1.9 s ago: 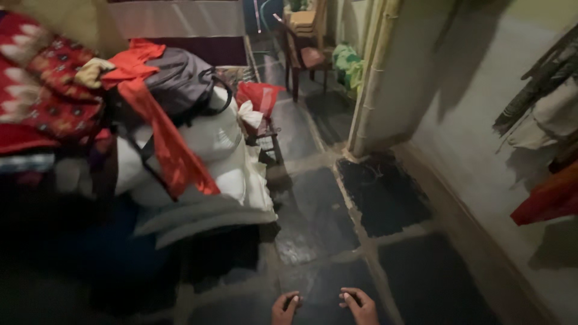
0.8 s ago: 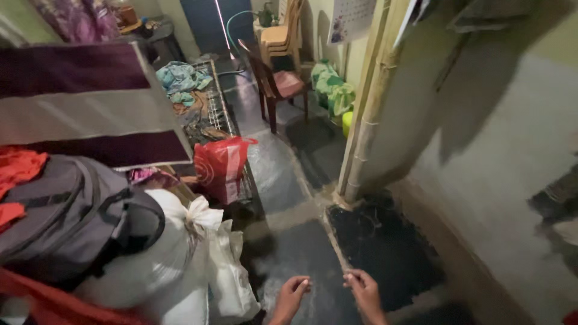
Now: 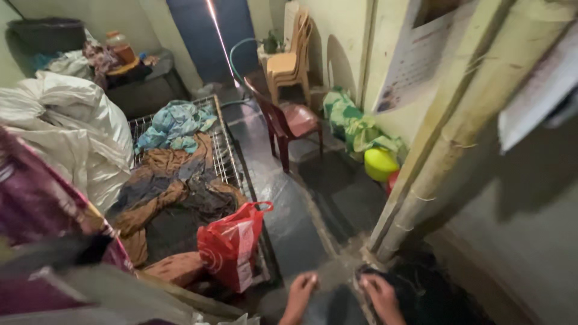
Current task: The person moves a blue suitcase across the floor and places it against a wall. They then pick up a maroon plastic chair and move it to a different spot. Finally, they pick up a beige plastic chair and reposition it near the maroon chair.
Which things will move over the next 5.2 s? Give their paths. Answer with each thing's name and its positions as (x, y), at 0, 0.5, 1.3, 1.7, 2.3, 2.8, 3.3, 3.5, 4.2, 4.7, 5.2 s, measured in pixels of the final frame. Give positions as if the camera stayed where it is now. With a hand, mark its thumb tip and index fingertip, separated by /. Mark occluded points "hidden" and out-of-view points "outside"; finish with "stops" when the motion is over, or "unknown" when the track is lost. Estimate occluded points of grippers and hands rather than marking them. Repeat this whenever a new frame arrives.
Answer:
maroon plastic chair: (289, 121) (289, 121) (289, 121) (289, 121) (289, 121) (282, 128) (289, 121) (288, 120) (288, 128) (292, 128) (280, 134)
left hand: (315, 274)/(317, 273) (284, 249)/(286, 248) (283, 182)/(284, 180) (275, 160)/(276, 159) (259, 121)/(259, 122) (255, 93)/(243, 98) (257, 85)/(251, 91) (258, 86)/(252, 91) (255, 103)/(245, 109) (251, 112)/(243, 118) (250, 110)/(241, 114)
right hand: (363, 276)/(360, 272) (324, 228)/(322, 224) (330, 166)/(327, 166) (312, 148)/(310, 148) (297, 121)/(297, 120) (301, 92)/(300, 92) (319, 87)/(318, 89) (316, 83)/(316, 84) (280, 86)/(280, 84) (263, 98)/(263, 92) (265, 93)/(268, 88)

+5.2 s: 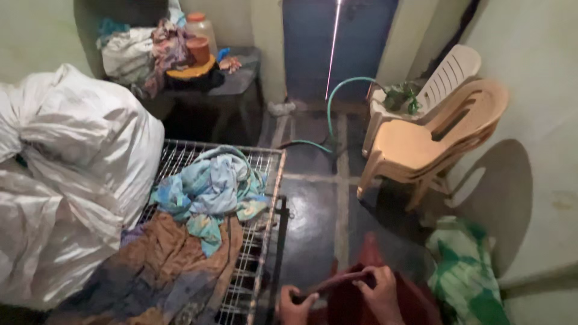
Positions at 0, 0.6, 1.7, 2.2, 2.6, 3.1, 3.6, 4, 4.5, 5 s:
maroon plastic chair: (348, 296) (316, 319) outside outside outside outside outside hidden hidden hidden
left hand: (316, 295)/(298, 291) outside outside outside outside unknown
right hand: (358, 283)/(367, 273) outside outside outside outside unknown

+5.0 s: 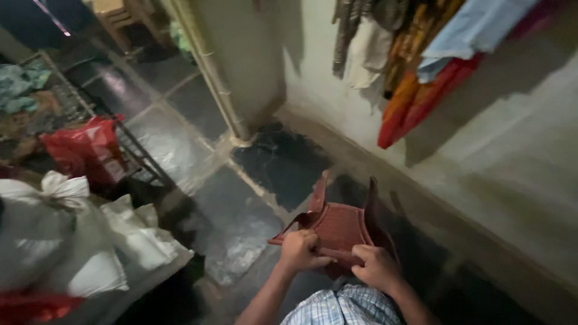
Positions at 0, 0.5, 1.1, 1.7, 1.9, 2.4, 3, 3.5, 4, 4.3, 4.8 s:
maroon plastic chair: (339, 235) (365, 247) (362, 219) (357, 202) (354, 197) (360, 184) (369, 184) (369, 184) (369, 184) (369, 184) hidden
left hand: (329, 261)/(314, 250) (398, 246)/(391, 227) (402, 187)/(406, 159) (385, 229)/(375, 211) (388, 230)/(380, 211) (373, 230)/(359, 215) (320, 236)/(305, 226) (269, 268)/(256, 261) (242, 252)/(232, 245) (215, 215)/(207, 211) (184, 170)/(177, 166)
right hand: (355, 267)/(358, 260) (418, 258)/(423, 250) (408, 203)/(412, 199) (398, 184)/(402, 174) (390, 173)/(390, 163) (418, 142)/(426, 137) (340, 205)/(335, 196) (289, 226)/(284, 222) (271, 217)/(267, 215) (244, 180)/(240, 177) (213, 145)/(210, 143)

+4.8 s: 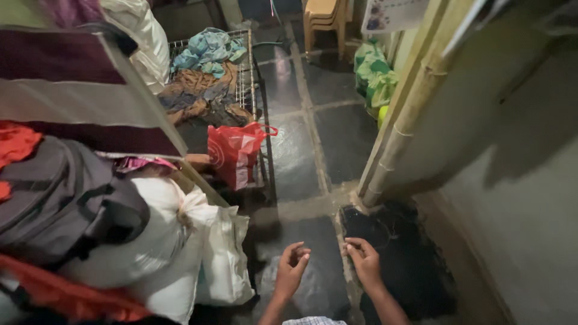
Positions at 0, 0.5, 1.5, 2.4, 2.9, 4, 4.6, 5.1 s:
beige plastic chair with perforated back: (325, 7) (325, 7) (325, 7) (325, 7) (325, 7) (325, 7) (341, 4) (344, 12)
left hand: (307, 257)/(302, 244) (285, 172)/(284, 165) (291, 83)/(289, 79) (293, 27)/(294, 26) (309, 3)/(309, 1) outside outside outside
right hand: (350, 247)/(347, 241) (321, 160)/(320, 156) (321, 71)/(321, 69) (315, 25)/(316, 22) outside outside outside outside

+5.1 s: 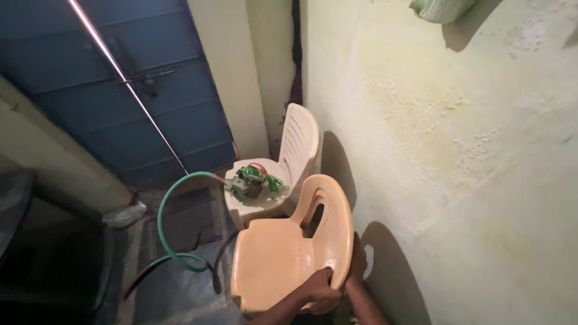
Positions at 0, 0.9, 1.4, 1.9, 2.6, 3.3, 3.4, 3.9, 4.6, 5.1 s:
beige plastic chair with perforated back: (298, 255) (247, 253) (248, 246) (288, 245) (272, 318) outside outside outside outside outside
left hand: (341, 294)/(338, 283) (267, 315)/(275, 292) (270, 314)/(271, 284) (177, 287)/(174, 286) outside outside outside outside outside outside
right hand: (349, 240)/(345, 238) (316, 246)/(325, 237) (262, 227)/(262, 224) (342, 259)/(336, 251) outside/(352, 321) outside outside outside unknown

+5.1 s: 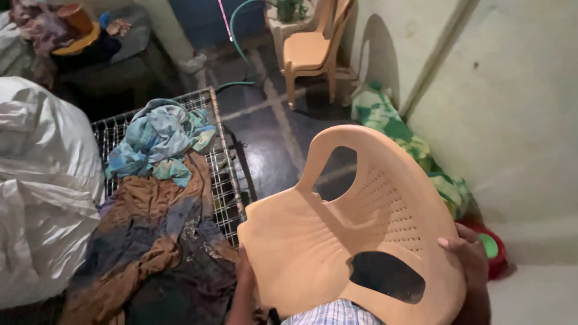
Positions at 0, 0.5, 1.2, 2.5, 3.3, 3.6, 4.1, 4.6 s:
beige plastic chair with perforated back: (341, 239) (382, 272) outside outside outside outside outside hidden
left hand: (240, 240)/(253, 242) (263, 261)/(276, 267) outside outside outside outside outside outside
right hand: (446, 239)/(434, 222) (526, 296)/(506, 267) outside outside unknown

